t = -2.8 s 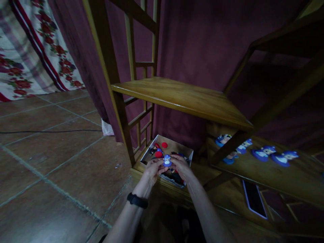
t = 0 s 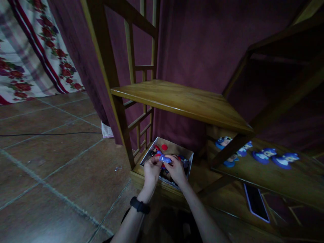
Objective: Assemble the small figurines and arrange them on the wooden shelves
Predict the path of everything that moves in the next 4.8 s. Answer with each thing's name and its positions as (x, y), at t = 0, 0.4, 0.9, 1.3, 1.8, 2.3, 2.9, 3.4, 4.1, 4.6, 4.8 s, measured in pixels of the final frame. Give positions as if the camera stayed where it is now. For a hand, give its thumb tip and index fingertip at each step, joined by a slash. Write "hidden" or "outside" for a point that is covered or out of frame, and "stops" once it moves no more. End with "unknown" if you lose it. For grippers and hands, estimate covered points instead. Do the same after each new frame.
left hand: (164, 161)/(163, 159) (163, 160)/(160, 158) (165, 164)/(163, 160) (165, 164)/(165, 160) (164, 162)/(162, 160) (169, 164)/(165, 159) (171, 166)/(170, 161) (170, 167)/(166, 159) (169, 167)/(168, 159) (172, 166)/(170, 159) (173, 166)/(170, 159)

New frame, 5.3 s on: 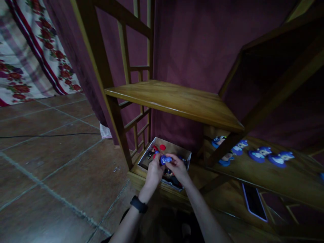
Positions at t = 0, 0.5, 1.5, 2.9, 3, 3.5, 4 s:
purple and white figurine: (165, 160) (169, 161) (170, 166) (164, 160) (164, 160) (165, 161) (166, 163)
left hand: (166, 165)/(166, 157) (165, 168)/(167, 156) (163, 172)/(169, 160) (164, 163)/(164, 155) stops

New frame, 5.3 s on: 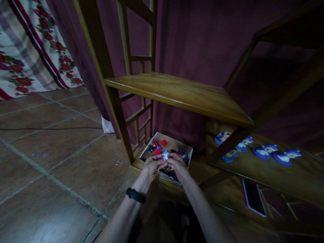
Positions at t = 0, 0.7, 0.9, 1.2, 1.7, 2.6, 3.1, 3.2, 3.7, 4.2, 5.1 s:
purple and white figurine: (166, 156) (166, 153) (167, 154) (168, 153) (167, 160) outside outside outside (227, 239) (218, 233) outside
left hand: (166, 161)/(165, 156) (169, 159)/(164, 153) (171, 161)/(165, 155) (170, 159)/(166, 153) (172, 167)/(165, 160) outside outside outside outside/(217, 226) outside/(206, 223) outside/(207, 229)
right hand: (167, 159)/(168, 155) (169, 156)/(168, 151) (168, 157)/(167, 151) (169, 155)/(168, 152) (170, 163)/(168, 157) outside outside outside outside/(230, 224) outside/(221, 221) outside/(209, 223)

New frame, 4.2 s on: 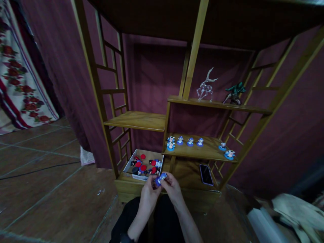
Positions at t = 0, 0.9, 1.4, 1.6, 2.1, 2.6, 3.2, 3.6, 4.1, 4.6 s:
purple and white figurine: (161, 179) (157, 182) (164, 185) (165, 187) (167, 188) (162, 186) (165, 185) (169, 182) (178, 168) (184, 143)
left hand: (162, 186)/(158, 180) (154, 191)/(155, 177) (155, 195)/(161, 182) (157, 197)/(162, 183) (158, 197)/(164, 184) (163, 195)/(161, 185) (166, 193)/(165, 185) (169, 189)/(168, 182) (169, 185)/(167, 178) (157, 191)/(156, 187)
right hand: (161, 181)/(162, 174) (158, 183)/(157, 176) (162, 190)/(162, 181) (163, 191)/(164, 181) (165, 192)/(165, 183) (165, 190)/(164, 181) (167, 187)/(166, 180) (169, 186)/(168, 179) (179, 171)/(178, 166) (184, 145)/(183, 141)

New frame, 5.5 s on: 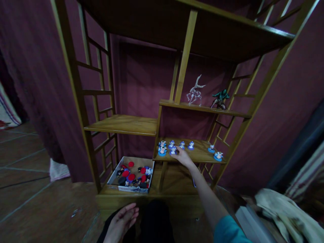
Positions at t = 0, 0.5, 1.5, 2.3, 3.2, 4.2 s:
round purple figurine base: hidden (126, 170) (126, 170) (126, 170) (127, 185) (117, 185)
left hand: (136, 211)/(135, 205) (128, 208)/(128, 203) (114, 184)/(114, 181) (117, 183)/(117, 180) (124, 179)/(126, 178) (117, 177)/(117, 179)
right hand: (172, 155)/(173, 147) (172, 155)/(172, 148) (135, 178)/(131, 176) (130, 178)/(130, 174) (130, 180)/(125, 185) (125, 171)/(126, 171)

